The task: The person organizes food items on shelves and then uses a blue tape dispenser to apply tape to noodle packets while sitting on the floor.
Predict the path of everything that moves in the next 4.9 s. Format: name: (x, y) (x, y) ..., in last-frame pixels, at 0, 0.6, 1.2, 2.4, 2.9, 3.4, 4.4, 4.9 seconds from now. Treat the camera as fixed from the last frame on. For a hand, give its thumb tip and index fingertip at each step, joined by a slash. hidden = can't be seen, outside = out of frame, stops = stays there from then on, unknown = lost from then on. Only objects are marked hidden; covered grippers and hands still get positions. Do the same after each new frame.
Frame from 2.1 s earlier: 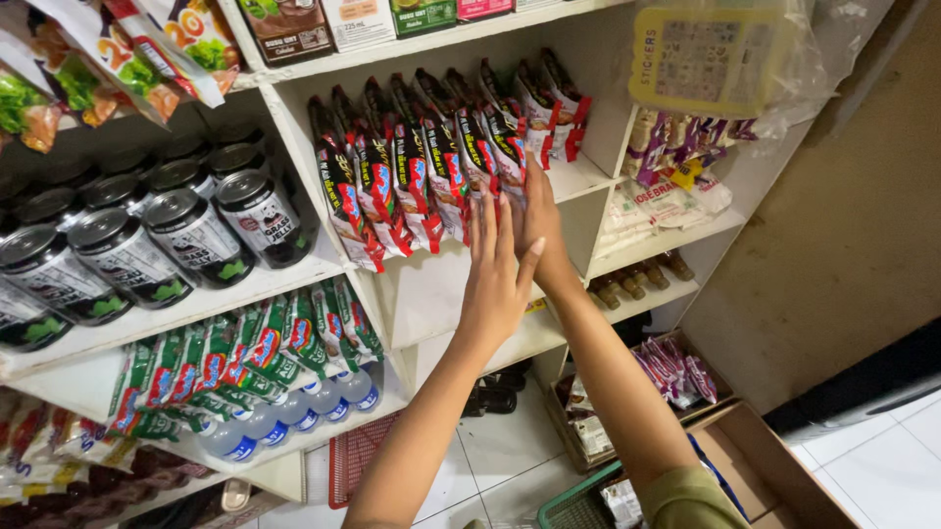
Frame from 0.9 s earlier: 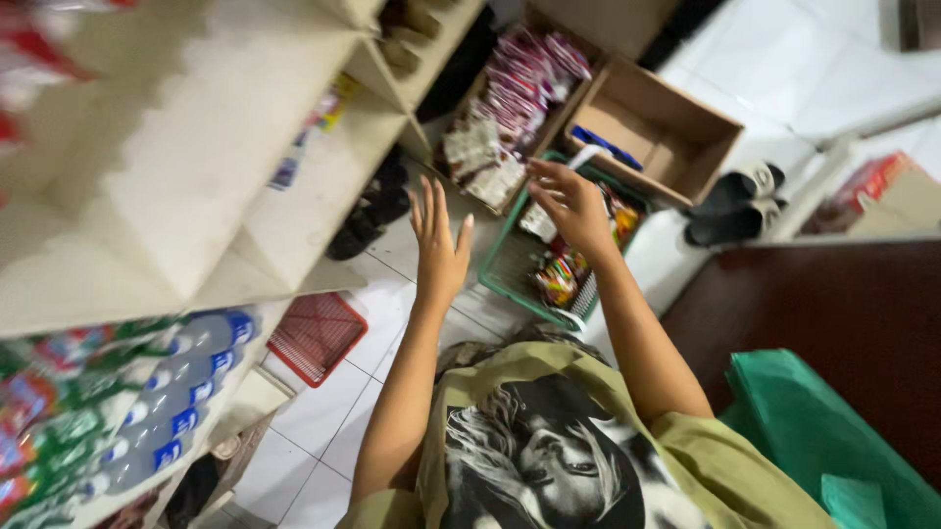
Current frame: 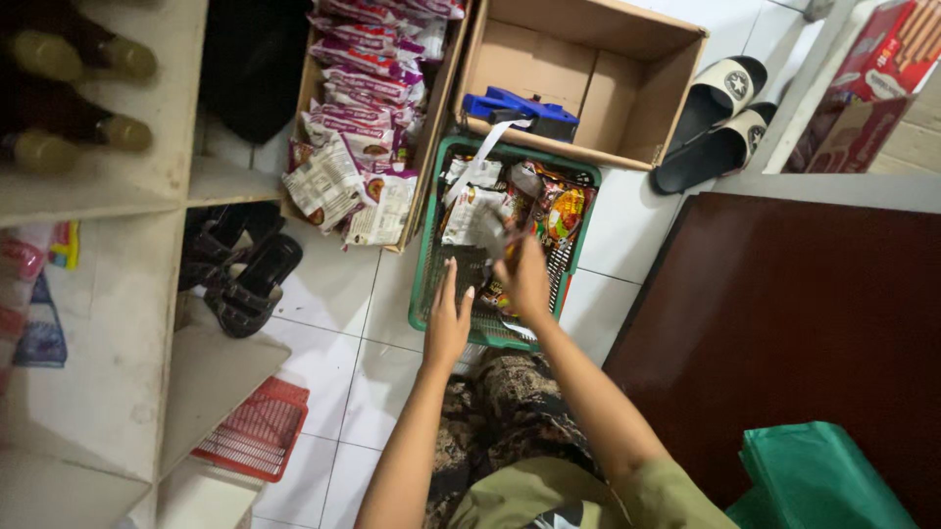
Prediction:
red noodle packet: hidden (509, 221) (509, 221) (519, 211) (516, 287) outside hidden hidden
dark Indomie noodle packet: hidden (455, 264) (471, 267) (460, 275) (463, 279) stops
dark Indomie noodle packet: (560, 212) (539, 228) (538, 225) (524, 290) stops
left hand: (471, 291)/(451, 258) (479, 278)/(467, 248) (468, 283)/(454, 249) (473, 290)/(458, 262) (434, 314)/(425, 282) outside unknown
right hand: (501, 262)/(519, 242) (550, 244)/(560, 209) (518, 249)/(536, 229) (502, 219)/(517, 215) (541, 282)/(544, 258) (221, 527)/(218, 465) unknown

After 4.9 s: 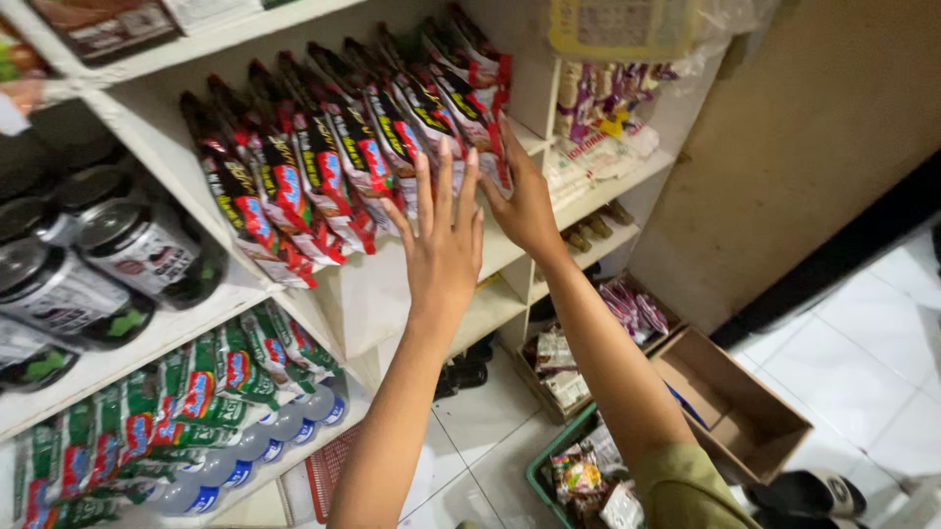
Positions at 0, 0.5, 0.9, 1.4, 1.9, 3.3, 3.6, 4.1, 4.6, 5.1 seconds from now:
red noodle packet: (473, 125) hidden hidden hidden hidden hidden (444, 167) stops
dark Indomie noodle packet: (573, 473) (573, 473) (573, 473) (580, 479) (574, 482) (579, 406) (561, 369) (466, 334) (346, 342) (191, 396)
dark Indomie noodle packet: (620, 508) (620, 508) (620, 508) (620, 511) (598, 517) (627, 427) (616, 402) (510, 372) (419, 343) (203, 197)
left hand: (481, 210)/(474, 156) (597, 382)/(597, 334) (583, 474)/(586, 452) (567, 496)/(572, 467) (561, 510)/(563, 481) (566, 421)/(566, 410) (545, 391)/(547, 366) (456, 370)/(460, 343) (336, 391)/(319, 352) (178, 440)/(128, 408)
right hand: (479, 177)/(503, 118) (656, 372)/(662, 355) (655, 504)/(667, 493) outside/(628, 511) (606, 461)/(642, 445) (638, 479)/(642, 456) (603, 445)/(618, 429) (515, 423)/(517, 391) (429, 406)/(447, 375) (245, 261)/(292, 269)

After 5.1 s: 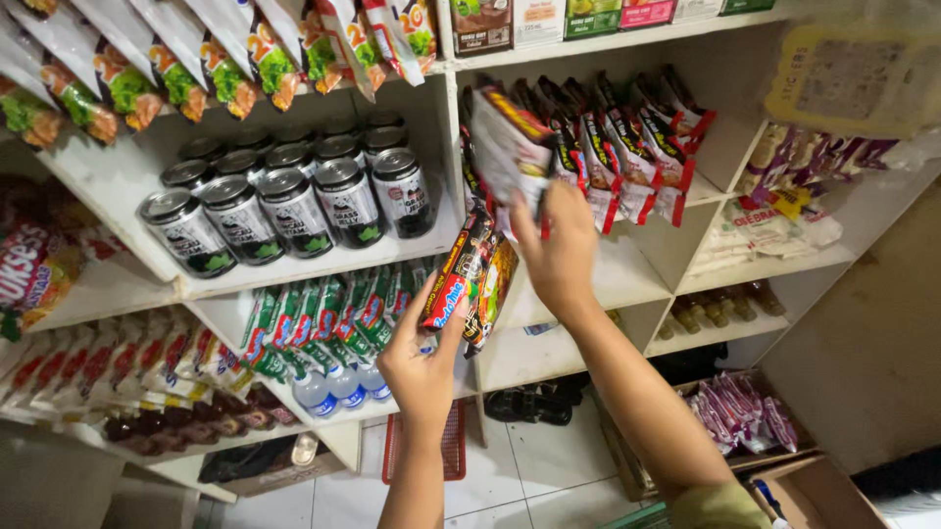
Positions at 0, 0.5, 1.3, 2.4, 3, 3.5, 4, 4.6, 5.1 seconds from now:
dark Indomie noodle packet: (470, 282) (451, 303) (525, 302) (512, 139) (502, 134) (502, 131) (503, 127) hidden hidden
dark Indomie noodle packet: (512, 147) (477, 149) (469, 145) (476, 127) (471, 128) (470, 122) (469, 127) hidden hidden
left hand: (462, 307)/(433, 277) (437, 330)/(414, 302) (485, 300)/(484, 280) (503, 183)/(490, 137) (495, 183)/(489, 137) (495, 185)/(485, 133) (508, 202)/(482, 152) (666, 377)/(670, 340) outside/(690, 502)
right hand: (516, 201)/(544, 215) (474, 197)/(499, 150) (569, 300)/(580, 270) (519, 175)/(539, 132) (509, 171)/(531, 125) (509, 178)/(536, 130) (508, 174)/(540, 117) (673, 350)/(700, 320) outside

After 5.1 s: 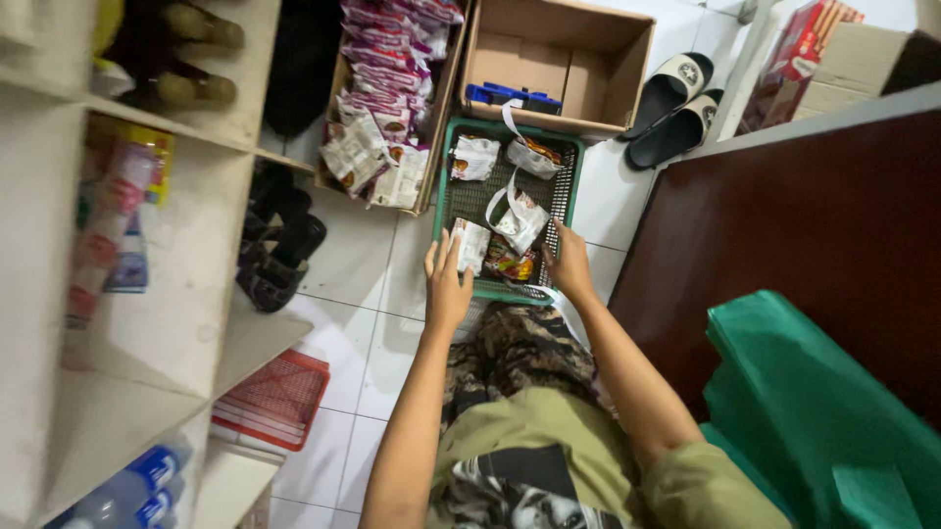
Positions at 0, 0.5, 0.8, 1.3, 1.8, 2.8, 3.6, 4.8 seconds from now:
dark noodle packet with white back: (520, 222) (510, 235) (498, 242) (473, 236) (417, 254) outside outside outside
dark noodle packet with white back: (535, 156) (535, 156) (535, 156) (535, 156) (503, 176) (85, 451) hidden hidden
left hand: (470, 268)/(456, 233) (464, 280)/(453, 256) (476, 274)/(463, 254) (460, 250)/(452, 249) (409, 276)/(397, 266) (83, 479)/(34, 463) outside outside
right hand: (542, 245)/(553, 218) (510, 258)/(535, 220) (499, 260)/(519, 240) (531, 204)/(548, 187) (520, 199)/(526, 187) (241, 426)/(169, 353) unknown

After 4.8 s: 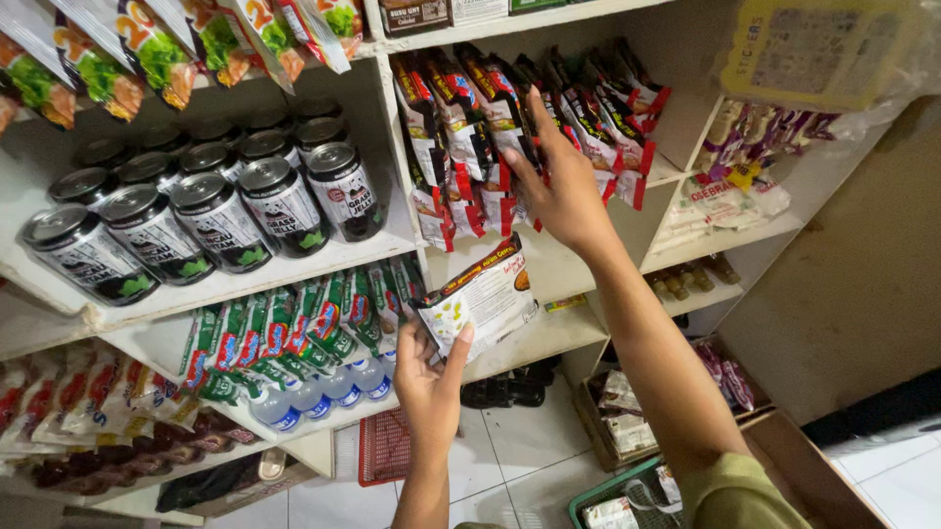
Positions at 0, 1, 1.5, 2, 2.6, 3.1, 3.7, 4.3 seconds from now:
dark noodle packet with white back: (478, 300) (482, 298) (539, 323) (572, 314) (573, 333) (592, 319) (581, 278) (563, 107)
left hand: (467, 334)/(438, 312) (469, 334)/(442, 311) (498, 348)/(515, 352) (537, 352)/(512, 301) (511, 312)/(499, 311) (556, 302)/(551, 285) (545, 298)/(537, 284) (551, 196)/(533, 142)
right hand: (511, 156)/(538, 91) (553, 194)/(562, 174) (585, 309)/(581, 267) (622, 325)/(638, 276) (639, 312)/(624, 306) (599, 324)/(608, 293) (612, 323)/(717, 294) (583, 153)/(609, 91)

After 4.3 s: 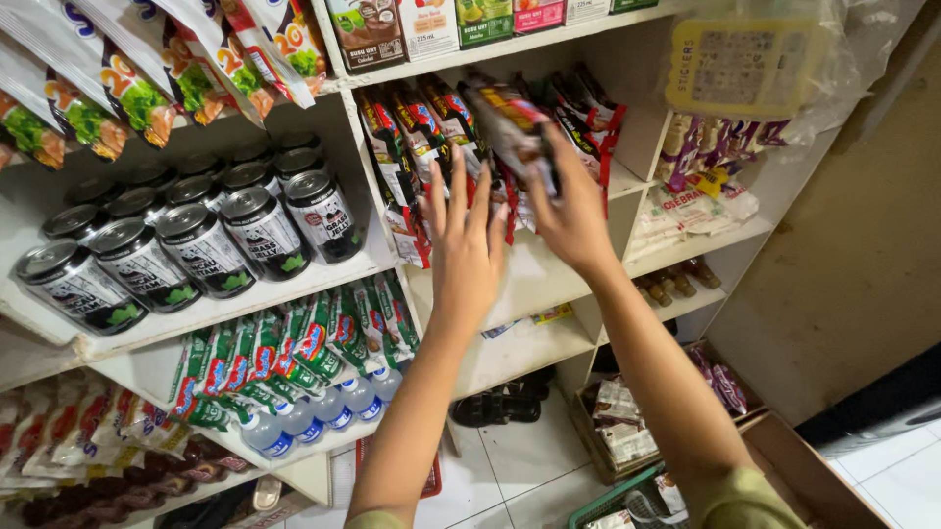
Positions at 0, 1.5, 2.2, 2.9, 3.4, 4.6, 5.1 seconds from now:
dark noodle packet with white back: outside outside outside (628, 518) (661, 445) (603, 454) (618, 409)
dark noodle packet with white back: hidden (693, 434) (693, 434) (693, 434) (693, 434) (681, 466) (711, 428)
left hand: (506, 210)/(487, 163) (590, 311)/(587, 267) (598, 514)/(608, 489) (603, 501)/(602, 475) (645, 443)/(636, 433) (589, 454)/(581, 446) (596, 405)/(595, 399)
right hand: (534, 171)/(552, 117) (593, 347)/(593, 331) outside outside/(634, 526) (634, 481)/(643, 460) (682, 483)/(704, 488) (708, 468)/(715, 447)

